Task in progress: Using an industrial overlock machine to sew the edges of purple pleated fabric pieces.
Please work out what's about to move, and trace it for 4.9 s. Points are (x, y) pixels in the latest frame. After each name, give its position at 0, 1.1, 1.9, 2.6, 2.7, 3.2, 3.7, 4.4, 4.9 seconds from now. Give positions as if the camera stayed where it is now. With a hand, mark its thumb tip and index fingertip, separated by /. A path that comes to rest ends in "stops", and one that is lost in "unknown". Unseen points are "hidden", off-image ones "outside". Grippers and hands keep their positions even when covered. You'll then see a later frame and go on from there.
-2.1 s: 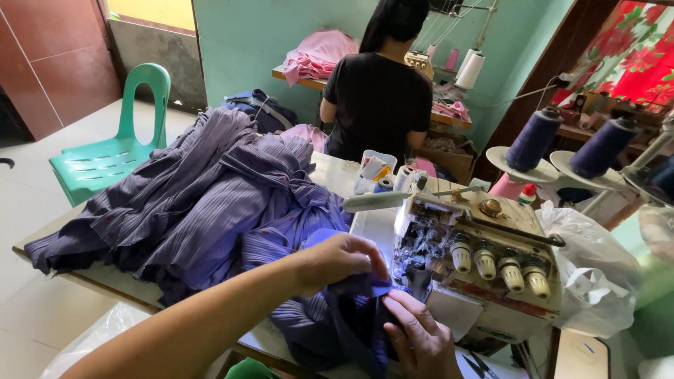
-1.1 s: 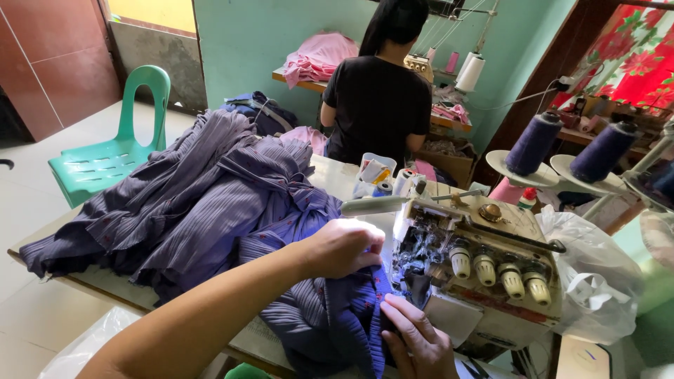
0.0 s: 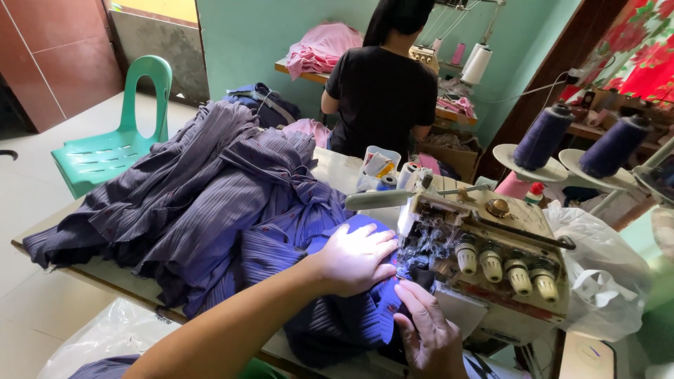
purple pleated garment with edge band: (326, 284) (320, 289) (314, 292) (316, 287) (321, 284) (323, 285) (325, 284) (322, 291) (321, 281)
left hand: (395, 269)/(396, 243) (326, 317)/(343, 308) (359, 310)/(359, 324) (399, 324)/(392, 326) (396, 318)/(385, 320) (397, 313)/(390, 325) (402, 335)/(388, 334) (386, 365)/(399, 335) (400, 313)/(395, 317)
right hand: (399, 318)/(399, 288) (391, 316)/(390, 288) (387, 314)/(383, 307) (398, 349)/(397, 336) (383, 361)/(383, 339) outside outside (387, 378)/(382, 378) (407, 302)/(405, 301)

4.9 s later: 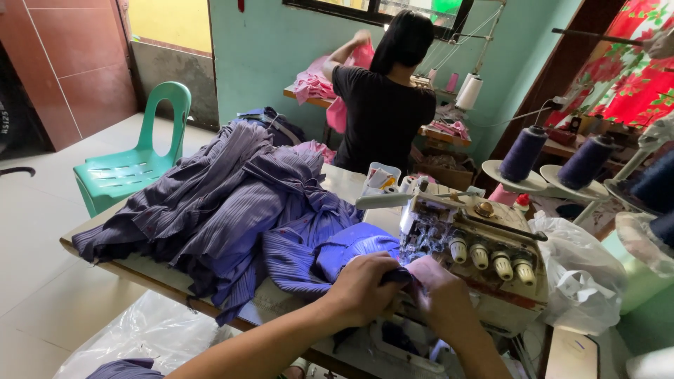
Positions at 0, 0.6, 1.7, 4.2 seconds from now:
left hand: (401, 283)/(397, 288) (398, 317)/(400, 309) (342, 273)/(349, 266) (388, 287)/(387, 254)
right hand: (407, 279)/(406, 279) (427, 304)/(406, 284) (395, 289)/(388, 282) (385, 373)/(381, 359)

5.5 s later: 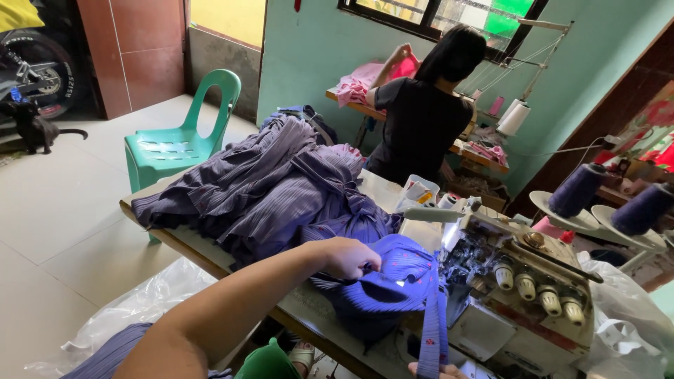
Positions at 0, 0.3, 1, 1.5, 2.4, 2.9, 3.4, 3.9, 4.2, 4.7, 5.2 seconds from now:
purple pleated garment with edge band: (381, 279) (383, 281) (399, 281) (418, 274) (409, 286) (404, 286) (401, 286) (396, 285) (401, 271) stops
left hand: (360, 272)/(377, 273) (352, 273)/(355, 276) (399, 366)/(387, 371) (422, 348)/(417, 343) (378, 289)/(367, 293) (379, 296)/(367, 292) (377, 284)/(362, 291) (385, 271)/(375, 281) (424, 328)/(426, 330) (410, 329)/(423, 314) (428, 274)/(419, 280)

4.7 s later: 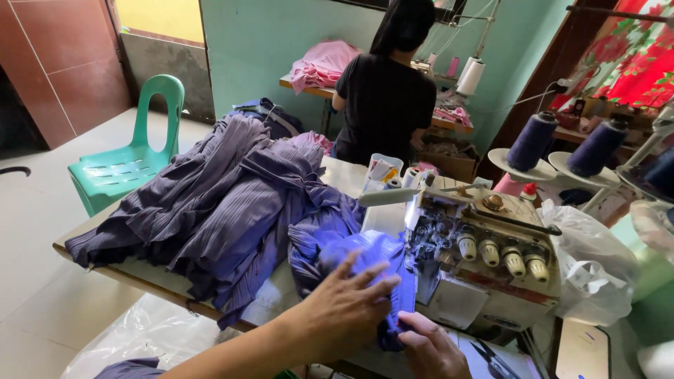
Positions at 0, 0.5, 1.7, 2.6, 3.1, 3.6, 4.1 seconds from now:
purple pleated garment with edge band: (356, 268) (358, 263) (353, 268) (351, 252) (352, 258) (328, 263) (336, 263)
left hand: (372, 324)/(384, 305) (386, 261)/(379, 268) (406, 356)/(405, 322) (396, 294)/(401, 271) (318, 245)/(329, 243) (289, 276)/(293, 281) (333, 226)/(361, 229)
right hand: (403, 345)/(398, 339) (414, 306)/(409, 292) (421, 350)/(406, 356) (412, 288)/(405, 281) (414, 281)/(410, 270) (412, 287)/(407, 276) (406, 298)/(402, 288)

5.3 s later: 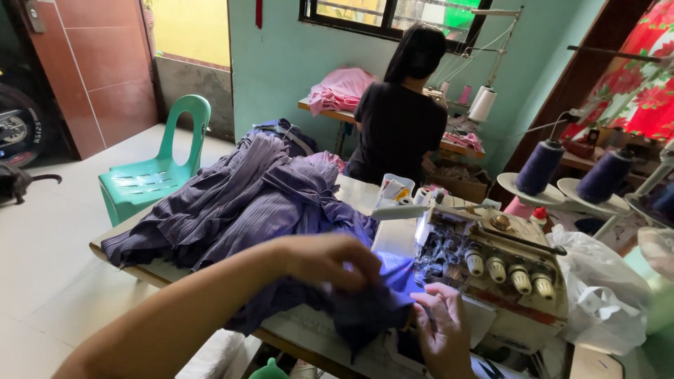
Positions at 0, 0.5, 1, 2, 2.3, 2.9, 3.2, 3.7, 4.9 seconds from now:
purple pleated garment with edge band: (348, 295) (320, 301) (324, 302) (328, 301) (326, 301) (343, 300) (327, 293) (342, 286) (342, 299)
left hand: (360, 278)/(360, 286) (333, 265)/(340, 256) (326, 267)/(317, 283) (327, 268)/(330, 262) (326, 274)/(347, 266) (356, 281)/(366, 280) (401, 311)/(398, 304) (380, 327)/(395, 318) (415, 371)/(429, 362)
right hand: (418, 308)/(413, 297) (416, 307)/(409, 299) (412, 306)/(407, 291) (412, 302)/(408, 298) (407, 299)/(403, 290) (415, 292)/(409, 283) (432, 302)/(429, 291) (419, 333)/(414, 324) (414, 351)/(411, 336)

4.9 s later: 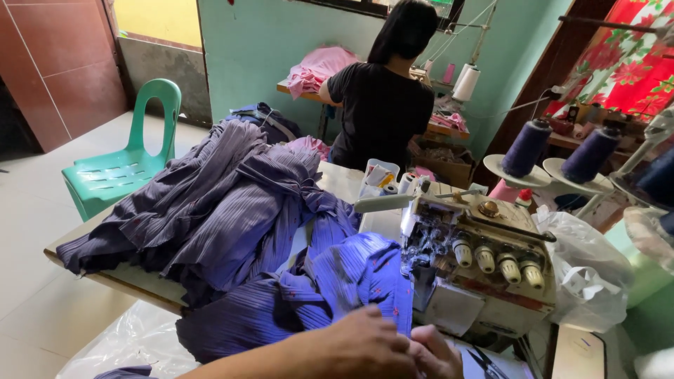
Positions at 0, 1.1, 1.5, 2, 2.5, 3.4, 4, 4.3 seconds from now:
purple pleated garment with edge band: (321, 300) (335, 310) (330, 315) (336, 322) (339, 314) (331, 304) (340, 285) (342, 284)
left hand: (399, 376)/(414, 365) (404, 342)/(403, 335) (392, 308)/(390, 294) (387, 296)/(383, 298) (394, 294)/(407, 283) (390, 377)/(394, 374) (398, 299)/(412, 278) (398, 327)/(399, 277)
right hand: (398, 350)/(395, 335) outside/(383, 375) outside unknown

